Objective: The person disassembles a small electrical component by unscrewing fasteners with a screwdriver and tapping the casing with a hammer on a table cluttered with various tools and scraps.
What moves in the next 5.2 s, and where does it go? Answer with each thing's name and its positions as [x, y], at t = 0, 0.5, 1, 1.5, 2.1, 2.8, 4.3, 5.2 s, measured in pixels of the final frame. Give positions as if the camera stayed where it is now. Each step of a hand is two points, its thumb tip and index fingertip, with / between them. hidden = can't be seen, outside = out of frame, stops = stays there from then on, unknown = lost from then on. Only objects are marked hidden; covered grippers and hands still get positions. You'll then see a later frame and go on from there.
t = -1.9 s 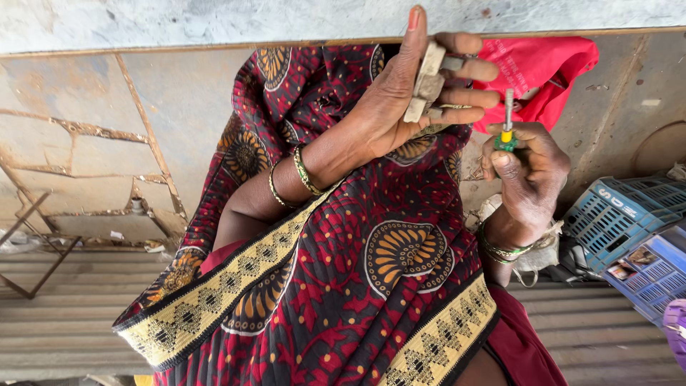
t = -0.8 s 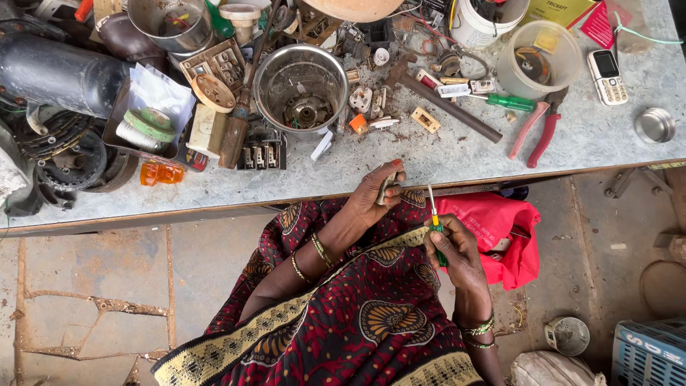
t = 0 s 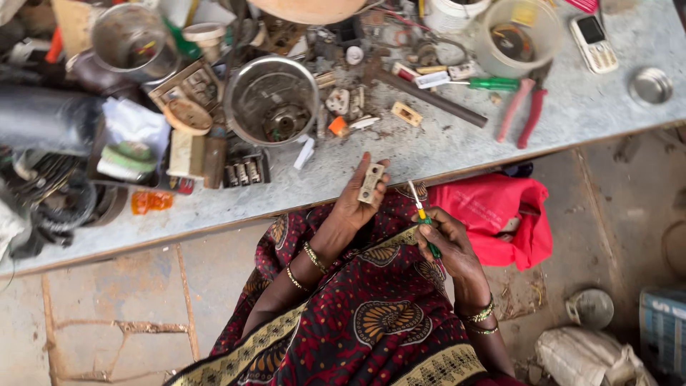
off-white ceramic fuse holder with metal contacts: [371, 183] [367, 182] [370, 157] [387, 164] [393, 167] [388, 164] [400, 172] hidden
green screwdriver with yellow collar: [423, 220] [426, 221] [427, 224] [417, 222] [422, 211] [428, 205] [431, 205] [448, 196]
left hand: [363, 158]/[385, 165] [360, 153]/[380, 169] [370, 127]/[382, 141] [378, 131]/[402, 152] [386, 143]/[410, 157] [367, 145]/[395, 154] [396, 155]/[407, 162] [418, 148]/[415, 159]
right hand: [423, 224]/[416, 221] [425, 223]/[416, 220] [427, 227]/[418, 224] [422, 221]/[407, 214] [436, 207]/[410, 207] [441, 206]/[417, 204] [440, 198]/[419, 200] [447, 197]/[445, 207]

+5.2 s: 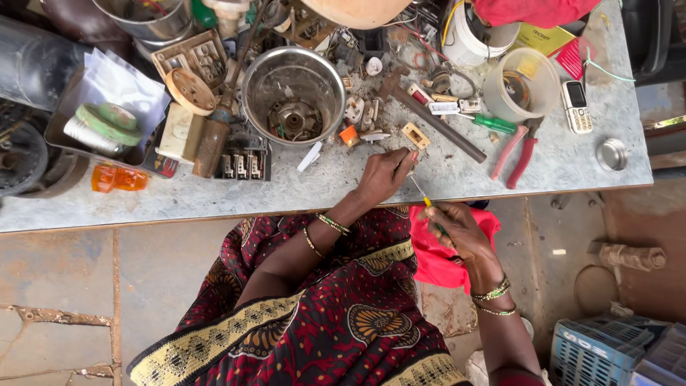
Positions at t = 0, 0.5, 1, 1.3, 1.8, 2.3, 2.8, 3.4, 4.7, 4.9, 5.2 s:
green screwdriver with yellow collar: [431, 208] [434, 196] [432, 200] [430, 194] [432, 192] [430, 199] [431, 193] [431, 191] [429, 196] [427, 194] [433, 189]
left hand: [416, 157]/[409, 167] [417, 148]/[408, 157] [416, 149]/[407, 156] [414, 146]/[407, 155] [415, 144]/[412, 150] [415, 145]/[412, 150] [414, 143]/[406, 154] [413, 143]/[404, 154] [410, 146]/[403, 155] [409, 146]/[408, 151] [403, 139]/[411, 148]
right hand: [431, 209]/[426, 218] [435, 200]/[433, 201] [441, 195]/[424, 203] [433, 196]/[430, 190] [438, 192]/[430, 203] [441, 192]/[419, 209] [436, 192]/[426, 198] [433, 194]/[433, 185] [433, 198]/[425, 192] [428, 199]/[426, 189] [430, 193]/[436, 180]

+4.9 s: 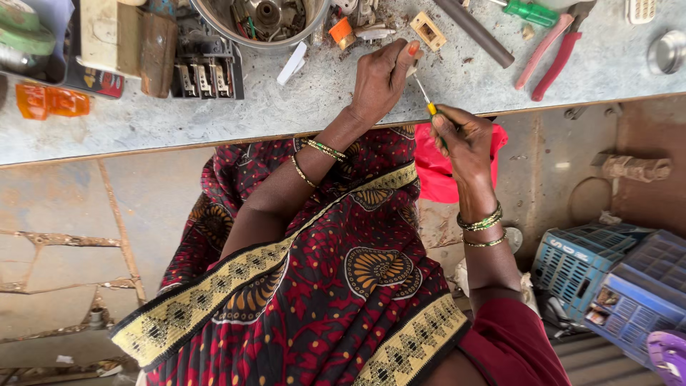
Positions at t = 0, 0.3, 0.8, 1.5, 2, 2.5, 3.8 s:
off-white ceramic fuse holder with metal contacts: [412, 71] [407, 62] [397, 70] [387, 65] [394, 64] [378, 69] [392, 90]
green screwdriver with yellow collar: [433, 113] [442, 106] [437, 117] [427, 133] [412, 143] [420, 143] [427, 90]
left hand: [415, 47]/[414, 55] [408, 37]/[418, 51] [396, 22]/[419, 48] [375, 24]/[406, 44] [378, 33]/[405, 51] [361, 34]/[393, 51] [383, 101]/[380, 55]
right hand: [434, 118]/[432, 106] [438, 111]/[447, 95] [443, 126]/[431, 109] [439, 134]/[411, 128] [425, 143]/[399, 136] [431, 143]/[408, 135] [419, 93]/[407, 98]

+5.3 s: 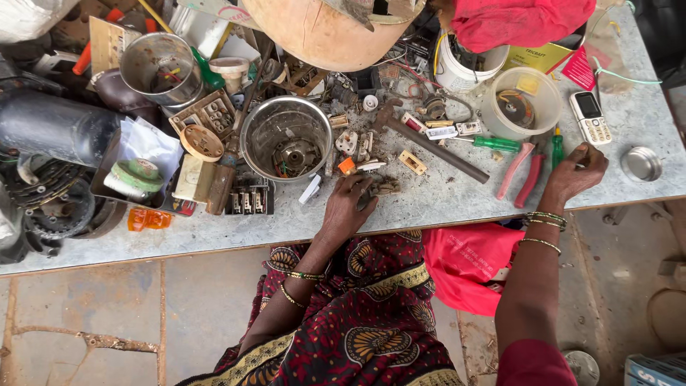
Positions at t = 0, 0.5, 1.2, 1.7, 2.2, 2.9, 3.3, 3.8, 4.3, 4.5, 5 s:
off-white ceramic fuse holder with metal contacts: [381, 187] [381, 186] [380, 187] [381, 188] [378, 189] [378, 182] [390, 178] [394, 175] [390, 176] [382, 179] [380, 182]
rusty claw hammer: [431, 146] [431, 146] [431, 146] [431, 146] [408, 148] [377, 187] [376, 211] [399, 210] [396, 215] [363, 212] [355, 211]
small tan rectangular slotted piece: [413, 163] [413, 163] [413, 163] [413, 163] [413, 163] [397, 175] [416, 179] stops
left hand: [375, 200]/[369, 180] [376, 199]/[370, 180] [373, 199]/[367, 182] [373, 200]/[368, 180] [372, 200]/[366, 184] [373, 196]/[364, 179] [387, 190]/[378, 182] stops
right hand: [583, 145]/[582, 146] [594, 181]/[589, 183] [594, 225]/[577, 214] [581, 231]/[569, 218] [442, 170]/[446, 156] [416, 173]/[409, 183] [431, 238]/[436, 234] [445, 245]/[447, 234] [440, 246]/[451, 224] [421, 239]/[428, 217] [421, 249]/[429, 223]

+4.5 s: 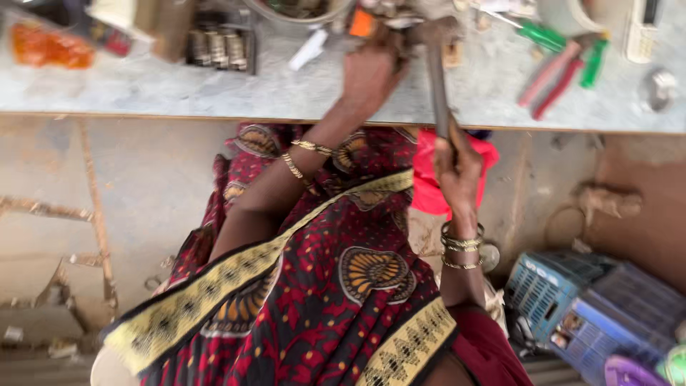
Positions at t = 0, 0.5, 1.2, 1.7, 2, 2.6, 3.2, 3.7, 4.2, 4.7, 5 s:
off-white ceramic fuse holder with metal contacts: [403, 41] [402, 45] [421, 45] [425, 51] [428, 50] [433, 46] [420, 37] [431, 53] [426, 58] [437, 73] [435, 72]
rusty claw hammer: [437, 86] [441, 84] [492, 95] [458, 98] [464, 99] [485, 96] [499, 78] [493, 34] [503, 21] [509, 34] [509, 34]
left hand: [406, 62]/[395, 44] [406, 56]/[392, 45] [404, 61]/[402, 38] [405, 64]/[414, 49] [421, 64]/[420, 42] [417, 62]/[419, 44] [405, 51]/[406, 38] [405, 50]/[411, 50] [397, 48]/[396, 60] [408, 80]/[428, 53] [420, 87]/[433, 60]
right hand: [443, 132]/[456, 105] [443, 144]/[462, 114] [461, 146]/[483, 123] [441, 146]/[468, 121] [448, 148]/[473, 121] [463, 152]/[483, 130] [473, 141]/[497, 115] [481, 94]/[494, 68] [481, 63]/[493, 47] [447, 84]/[460, 62] [443, 85]/[456, 59]

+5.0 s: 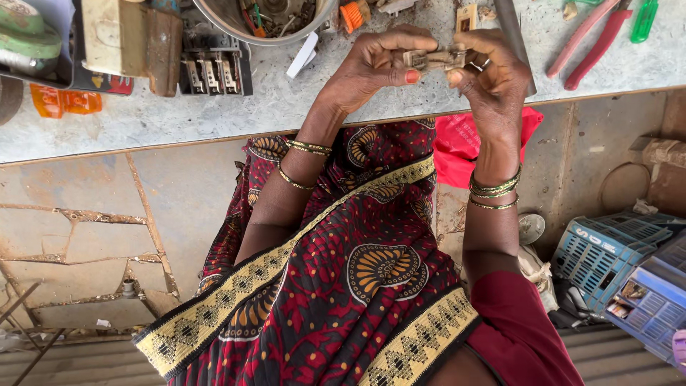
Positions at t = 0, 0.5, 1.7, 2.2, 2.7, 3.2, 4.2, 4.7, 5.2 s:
off-white ceramic fuse holder with metal contacts: [434, 59] [441, 63] [421, 65] [433, 22] [418, 22] [414, 12] [414, 5] [426, 8] [389, 16]
rusty claw hammer: [507, 21] [507, 21] hidden outside outside outside outside outside outside
left hand: [418, 79]/[432, 45] [426, 85]/[443, 48] [425, 73]/[437, 26] [423, 44]/[429, 12] [408, 47]/[395, 7] [404, 30]/[401, 8] [392, 30]/[404, 14] [437, 34]/[437, 1] outside
right hand: [444, 74]/[458, 40] [458, 54]/[465, 40] [459, 57]/[463, 9] [514, 30]/[536, 5] [486, 39]/[489, 31] [493, 21]/[483, 31] [489, 30]/[485, 38] [498, 26]/[494, 32] [509, 33]/[501, 32]

